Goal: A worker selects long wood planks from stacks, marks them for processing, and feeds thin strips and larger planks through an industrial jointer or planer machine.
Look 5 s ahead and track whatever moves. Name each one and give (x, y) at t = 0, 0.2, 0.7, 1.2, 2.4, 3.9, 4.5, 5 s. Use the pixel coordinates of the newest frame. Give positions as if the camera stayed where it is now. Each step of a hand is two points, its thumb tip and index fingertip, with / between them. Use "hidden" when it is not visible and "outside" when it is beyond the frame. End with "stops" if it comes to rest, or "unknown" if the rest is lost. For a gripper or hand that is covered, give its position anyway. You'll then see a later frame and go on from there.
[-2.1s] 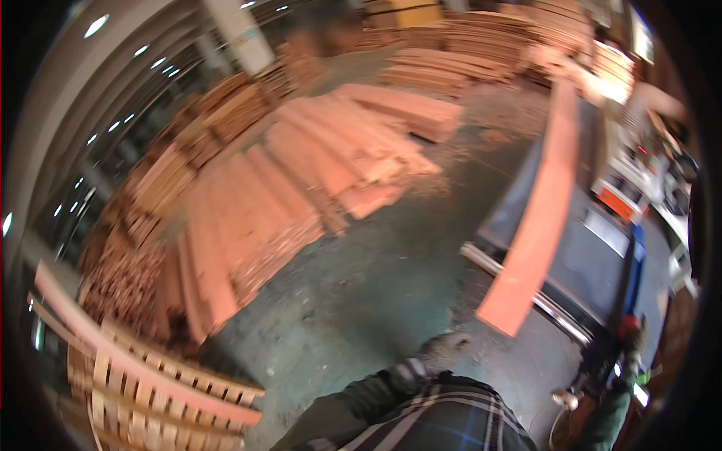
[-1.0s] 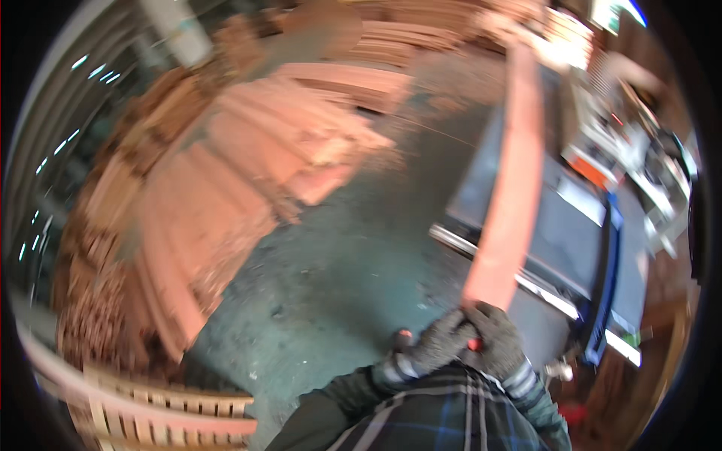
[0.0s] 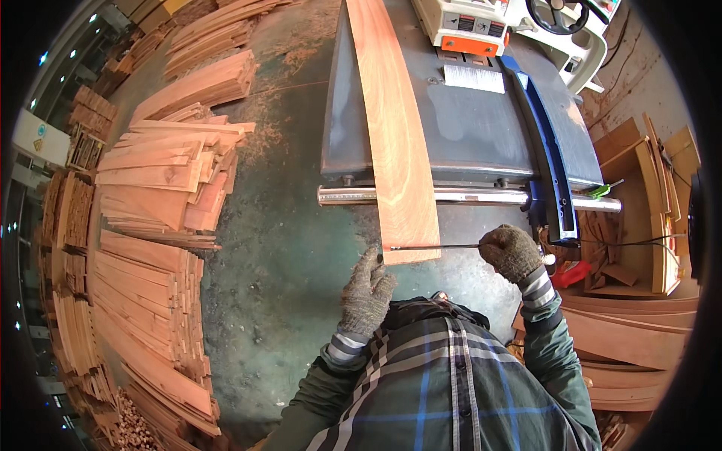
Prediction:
long reddish wood plank: (391, 107) (391, 107) (391, 107) (391, 107) (390, 80) (396, 77) (385, 75) (395, 74)
orange tape measure: (489, 246) (482, 244) (480, 243) (482, 242) (556, 160) stops
left hand: (386, 277)/(373, 251) (388, 279)/(374, 251) (395, 283)/(380, 253) (393, 281)/(381, 249) (386, 239)/(367, 227) (386, 239)/(370, 223) (380, 241)/(363, 225) (381, 240)/(369, 225)
right hand: (484, 252)/(486, 249) (479, 251)/(481, 249) (476, 247)/(477, 247) (478, 246)/(477, 242) (566, 241)/(559, 243) (528, 251)/(524, 255) (524, 252)/(522, 258) (530, 251)/(527, 258)

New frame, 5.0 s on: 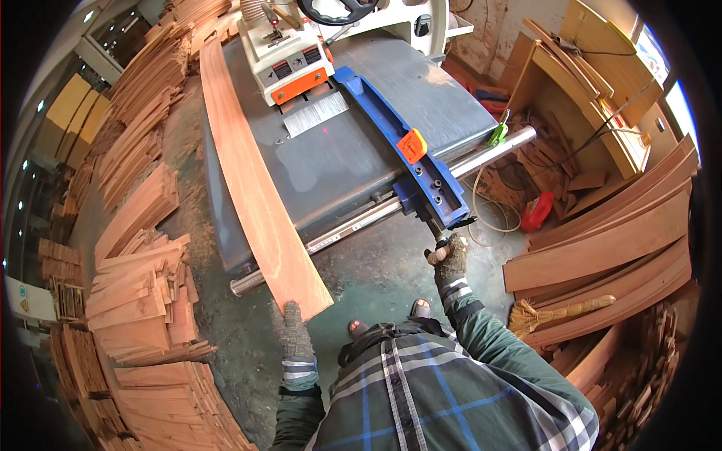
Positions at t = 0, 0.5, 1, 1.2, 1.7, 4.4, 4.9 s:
long reddish wood plank: (240, 161) (233, 164) (227, 175) (228, 177) (238, 195) (443, 318) (441, 307)
left hand: (290, 304)/(281, 294) (295, 305)/(285, 299) (280, 294)/(286, 283) (292, 287)/(300, 279) (345, 319)/(354, 328) (430, 338)/(422, 351) (429, 341)/(421, 351)
right hand: (449, 236)/(450, 244) (471, 220)/(480, 202) (490, 225)/(484, 227) (431, 295)/(424, 291) (401, 373)/(401, 372) unknown

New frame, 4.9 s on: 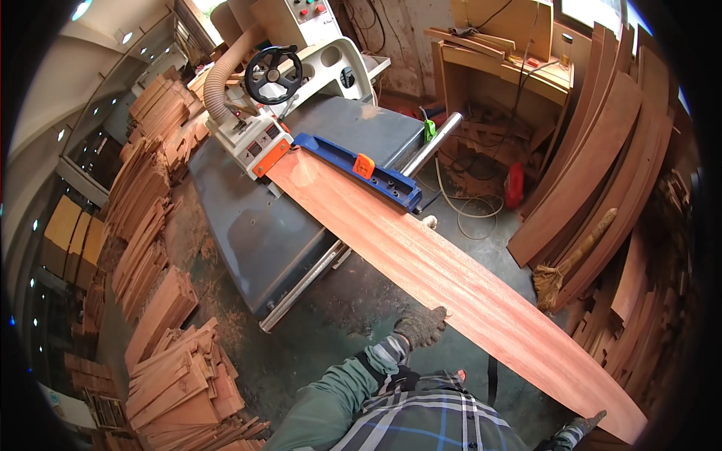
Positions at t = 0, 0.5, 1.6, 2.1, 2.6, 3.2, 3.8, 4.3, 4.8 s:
long reddish wood plank: (434, 271) (413, 251) (404, 243) (403, 235) (398, 234) (378, 219) (354, 203) (341, 183) (318, 168)
left hand: (446, 313)/(442, 325) (419, 288)/(416, 305) (462, 347)/(465, 338) (418, 296)/(419, 298) (362, 238)/(369, 247) (471, 336)/(470, 331) (410, 277)/(409, 267) (370, 230)/(372, 240) (344, 389)/(345, 386)

